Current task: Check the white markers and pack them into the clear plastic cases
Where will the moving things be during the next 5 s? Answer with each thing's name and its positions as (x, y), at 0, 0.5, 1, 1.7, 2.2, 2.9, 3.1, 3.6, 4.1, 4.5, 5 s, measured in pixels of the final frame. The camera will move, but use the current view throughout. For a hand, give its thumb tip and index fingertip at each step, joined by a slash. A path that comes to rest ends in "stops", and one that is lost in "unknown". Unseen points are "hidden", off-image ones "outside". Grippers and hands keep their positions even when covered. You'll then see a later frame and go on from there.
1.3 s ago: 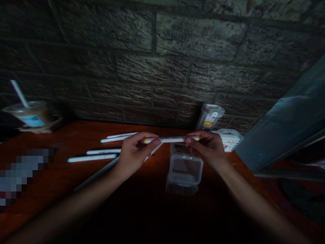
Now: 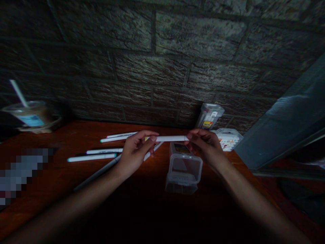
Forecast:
white marker with yellow ends: (171, 138) (170, 135) (172, 141) (171, 139) (169, 133) (171, 135) (171, 135) (171, 136) (170, 132) stops
left hand: (158, 137)/(159, 136) (153, 130)/(157, 132) (162, 142)/(160, 140) (160, 140)/(160, 139) (151, 130)/(156, 130) (156, 135)/(158, 131) (156, 135)/(158, 133) (158, 138)/(159, 134) (151, 130)/(155, 128) (149, 129)/(154, 128) (151, 131)/(149, 128)
right hand: (187, 134)/(186, 138) (192, 131)/(186, 129) (184, 137)/(187, 139) (182, 138)/(184, 137) (189, 131)/(186, 127) (188, 132)/(185, 130) (187, 135)/(185, 131) (186, 136)/(186, 134) (192, 131)/(186, 128) (192, 132)/(186, 126) (190, 133)/(189, 128)

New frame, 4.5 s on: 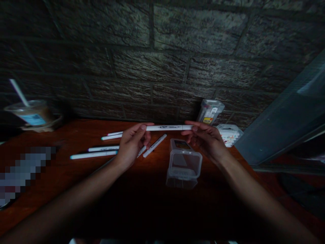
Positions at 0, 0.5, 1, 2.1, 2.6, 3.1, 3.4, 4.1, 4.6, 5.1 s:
white marker with yellow ends: (169, 127) (170, 126) (172, 127) hidden (184, 177) (182, 176) (176, 169) stops
white marker with pink ends: hidden hidden hidden (128, 144) (128, 144) (128, 144) (130, 141) (136, 135) (161, 132) (182, 129)
left hand: (148, 125)/(154, 125) (151, 128)/(149, 124) (153, 129)/(152, 127) (172, 181)/(177, 144) (179, 187)/(181, 150) (172, 183)/(178, 145) (149, 138)/(154, 136) (146, 143)/(139, 146) (157, 137)/(158, 133) (168, 135)/(168, 130)

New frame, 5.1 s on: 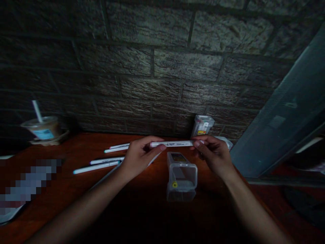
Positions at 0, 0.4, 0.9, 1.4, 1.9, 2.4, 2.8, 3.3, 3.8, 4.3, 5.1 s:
white marker with pink ends: (175, 144) (167, 149) (167, 150) (166, 150) (167, 151) (167, 149) (167, 147) (166, 146) (165, 144) (169, 151) (167, 145)
left hand: (165, 148)/(165, 144) (160, 151)/(160, 148) (158, 151)/(160, 148) (158, 150)/(159, 148) (160, 152)/(160, 149) (159, 149)/(159, 147) (155, 146)/(157, 143) (152, 143)/(157, 141) (151, 141)/(155, 139) (162, 154)/(160, 151) (152, 142)/(156, 141)
right hand: (191, 143)/(190, 140) (181, 150)/(182, 145) (179, 151)/(183, 148) (178, 151)/(180, 147) (179, 149)/(181, 147) (180, 150)/(181, 145) (185, 145)/(183, 142) (186, 143)/(184, 143) (185, 144)/(182, 140) (180, 151)/(184, 148) (189, 142)/(185, 139)

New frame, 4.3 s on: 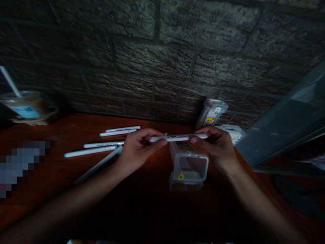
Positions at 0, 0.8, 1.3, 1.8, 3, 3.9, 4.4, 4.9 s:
white marker with pink ends: (178, 138) (177, 130) (179, 138) (177, 135) (178, 134) (178, 136) (177, 134) (176, 131)
left hand: (167, 141)/(165, 137) (155, 126)/(160, 125) (166, 141)/(163, 139) (162, 134)/(162, 133) (163, 135)/(164, 131) (165, 138)/(164, 137) (162, 133)/(163, 133) (154, 126)/(159, 126)
right hand: (189, 139)/(194, 135) (202, 128)/(196, 125) (192, 138)/(195, 133) (195, 134)/(194, 133) (194, 134)/(196, 134) (191, 137)/(191, 133) (196, 132)/(193, 132) (201, 130)/(194, 125)

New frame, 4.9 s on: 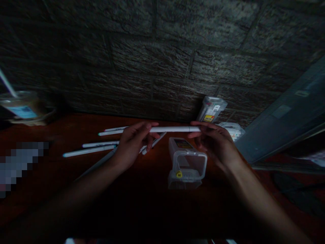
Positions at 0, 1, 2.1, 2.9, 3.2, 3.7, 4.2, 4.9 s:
white marker with pink ends: (175, 129) (176, 132) (175, 132) (174, 131) (173, 128) (173, 127) (174, 128) (220, 130)
left hand: (152, 124)/(158, 124) (160, 132)/(161, 129) (163, 134)/(162, 132) (159, 131)/(161, 129) (153, 125)/(159, 124) (150, 124)/(157, 124) (152, 124)/(158, 124) (155, 129)/(158, 131)
right hand: (199, 127)/(192, 123) (193, 130)/(192, 130) (192, 131)/(190, 129) (193, 131)/(192, 130) (195, 128)/(192, 128) (198, 127)/(192, 123) (193, 135)/(193, 121) (257, 142)/(267, 131)

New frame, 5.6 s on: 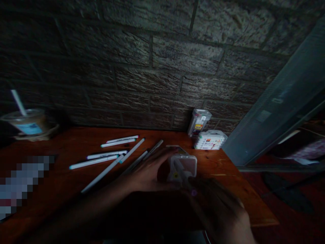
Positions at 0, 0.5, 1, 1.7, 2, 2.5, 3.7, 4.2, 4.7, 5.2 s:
white marker with pink ends: (184, 178) (179, 173) (183, 173) (179, 170) stops
white marker with teal ends: (133, 150) (133, 150) (133, 150) (135, 147) (145, 140) (165, 142) (168, 142) (168, 139) (166, 136) (168, 138)
left hand: (176, 191)/(180, 151) (175, 188)/(179, 151) (170, 179)/(173, 147) (138, 146)/(134, 147) (145, 142)/(144, 143) (159, 147)/(166, 138) (160, 145)/(159, 140) (155, 139)/(158, 135) (148, 135)/(155, 132) (158, 143)/(157, 137)
right hand: (194, 192)/(188, 185) (183, 178)/(177, 171) (192, 184)/(183, 179) (184, 135)/(181, 137) (182, 134)/(181, 136) unknown

